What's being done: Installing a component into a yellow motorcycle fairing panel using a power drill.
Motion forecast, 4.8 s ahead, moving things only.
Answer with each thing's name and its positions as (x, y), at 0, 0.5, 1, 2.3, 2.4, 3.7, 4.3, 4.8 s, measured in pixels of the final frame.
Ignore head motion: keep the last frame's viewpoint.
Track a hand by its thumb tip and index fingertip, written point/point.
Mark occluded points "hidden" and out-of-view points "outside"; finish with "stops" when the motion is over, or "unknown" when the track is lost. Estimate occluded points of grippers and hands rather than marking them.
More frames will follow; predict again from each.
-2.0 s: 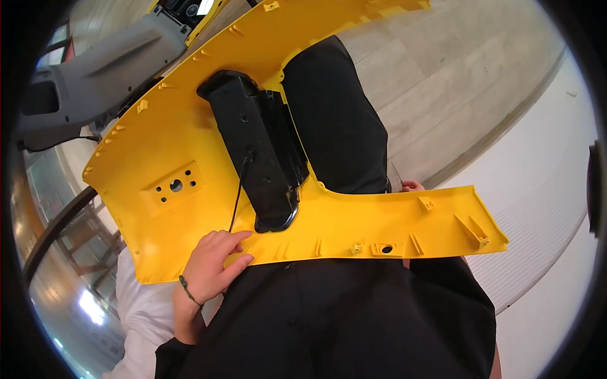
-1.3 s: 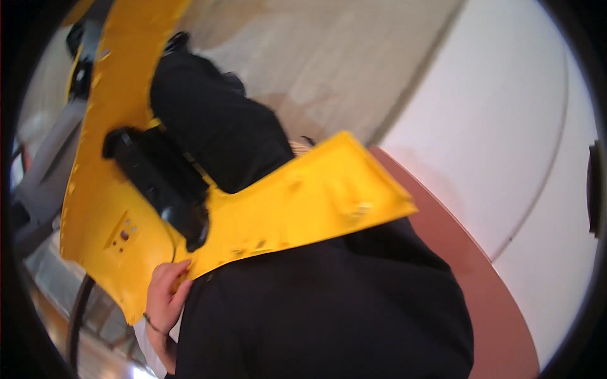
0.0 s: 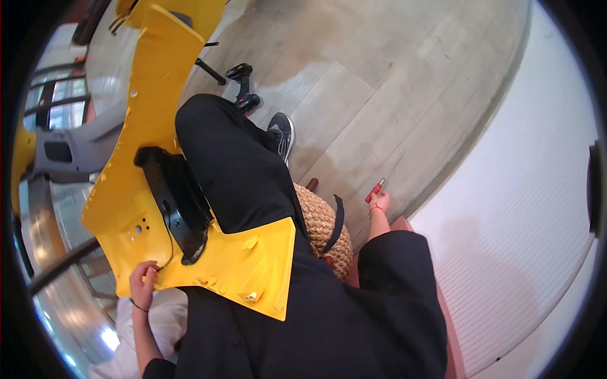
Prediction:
yellow fairing panel with black light unit: (152, 210) (145, 219) (145, 223) (155, 241) (159, 244) (163, 217) (138, 219) (139, 218)
red-handled screwdriver: (381, 183) (365, 192) (331, 210) hidden hidden hidden hidden hidden
black cordless power drill: (244, 88) hidden hidden (234, 110) (236, 112) (352, 49) (155, 243) (140, 171)
left hand: (150, 269)/(154, 266) (154, 275)/(155, 269) (173, 294)/(174, 281) (174, 297)/(169, 282) (176, 299)/(173, 285) (193, 297)/(188, 286) (164, 290)/(156, 277) (161, 292)/(153, 278)
right hand: (373, 192)/(377, 193) (329, 130)/(330, 128) (350, 127)/(352, 117) (238, 116)/(240, 115) (235, 117)/(235, 116) (356, 53)/(345, 41) (151, 315)/(150, 240) (127, 217)/(142, 204)

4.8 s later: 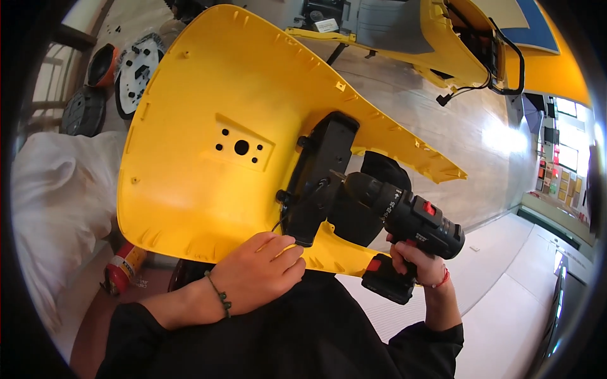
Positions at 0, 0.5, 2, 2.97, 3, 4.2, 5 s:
yellow fairing panel with black light unit: (277, 161) (286, 159) (271, 192) (271, 191) stops
black cordless power drill: (410, 226) (391, 229) (356, 178) (350, 174) stops
left hand: (289, 277)/(296, 262) (260, 265)/(271, 251) (258, 309)/(252, 301) (260, 307)/(254, 303) (260, 307)/(254, 303) (261, 304)/(260, 300) (258, 298)/(256, 297)
right hand: (399, 249)/(389, 234) (383, 255)/(373, 240) (353, 200)/(355, 195) (357, 191)/(353, 174) (358, 191)/(353, 173) (352, 194)/(356, 192) (352, 194)/(356, 194)

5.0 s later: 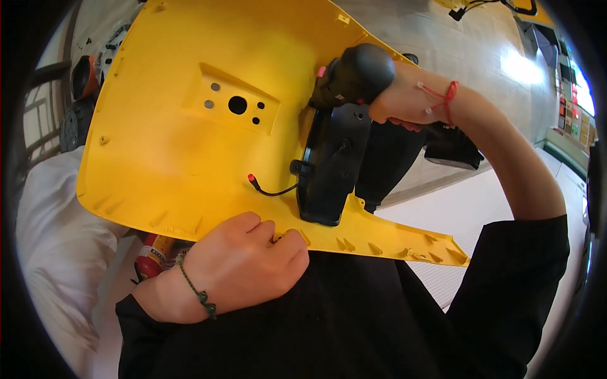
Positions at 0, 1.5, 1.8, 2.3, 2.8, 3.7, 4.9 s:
black cordless power drill: (372, 87) (464, 155) (460, 157) (457, 159) (447, 173) (444, 172) (440, 171)
left hand: (279, 258)/(276, 257) (310, 92)/(313, 93) (310, 97)/(316, 96) (306, 96)/(311, 95) (311, 95)/(310, 93) (313, 95)/(310, 91) (313, 93)/(312, 88)
right hand: (378, 112)/(383, 113) (454, 181)/(446, 169) (451, 182)/(444, 169) (447, 186)/(441, 170) (439, 205)/(435, 182) (435, 205)/(433, 178) (429, 204)/(428, 176)

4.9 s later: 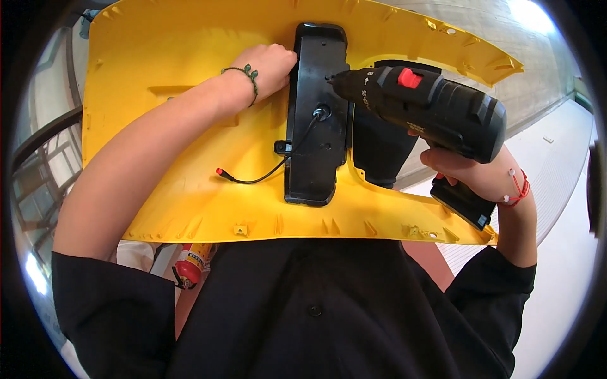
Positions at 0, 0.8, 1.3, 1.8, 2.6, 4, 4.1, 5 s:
yellow fairing panel with black light unit: (263, 111) (263, 111) (263, 111) (263, 112) (301, 92) (303, 93) (305, 94) (297, 99)
black cordless power drill: (436, 116) (414, 119) (389, 138) (335, 145) (320, 124) (333, 168) (333, 176) (348, 149)
left hand: (282, 71)/(281, 68) (256, 65)/(256, 67) (46, 273)/(53, 263) (125, 229)/(131, 205) (198, 195)/(202, 168) (209, 198)/(212, 174) (212, 186)/(216, 160) (205, 199)/(208, 177)
right hand: (430, 163)/(425, 126) (413, 167)/(410, 127) (396, 183)/(391, 150) (343, 180)/(348, 160) (327, 165)/(338, 146) (348, 197)/(342, 158) (354, 188)/(340, 155) (344, 196)/(351, 168)

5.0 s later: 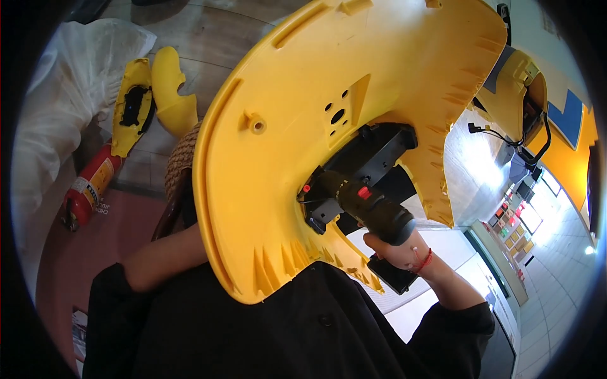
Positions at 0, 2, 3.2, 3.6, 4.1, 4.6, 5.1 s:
yellow fairing panel with black light unit: (341, 140) (325, 130) stops
black cordless power drill: (377, 216) (422, 233) (410, 239) (408, 238) (409, 236) (411, 239) (410, 242)
right hand: (364, 242)/(366, 224) (407, 247)/(412, 237) (396, 253)/(400, 238) (395, 253)/(399, 237) (396, 252)/(397, 238) (397, 255)/(399, 240) (397, 255)/(398, 244)

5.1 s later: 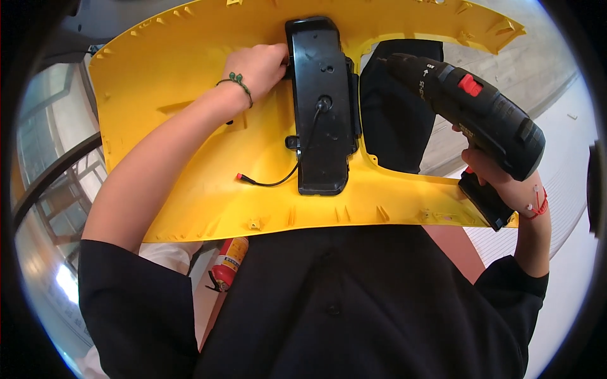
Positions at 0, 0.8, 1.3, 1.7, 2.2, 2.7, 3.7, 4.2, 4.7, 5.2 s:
black cordless power drill: (479, 118) (478, 115) (475, 117) (475, 115) (474, 115) (472, 115) (471, 113) (470, 113) (468, 112) (437, 97)
left hand: (279, 64)/(277, 62) (277, 72)/(277, 70) (279, 68)/(271, 67) (276, 134)/(282, 134) (286, 143)/(284, 139) (282, 145)/(284, 141) (284, 143)/(285, 138) (281, 139)/(284, 135) (280, 137)/(283, 131) (286, 139)/(289, 126)
right hand: (468, 158)/(466, 136) (471, 159)/(463, 131) (465, 163)/(461, 138) (466, 162)/(462, 138) (465, 160)/(462, 137) (463, 161)/(461, 137) (463, 161)/(461, 137) (461, 159)/(459, 136) (460, 159)/(459, 137) (440, 122)/(435, 99)

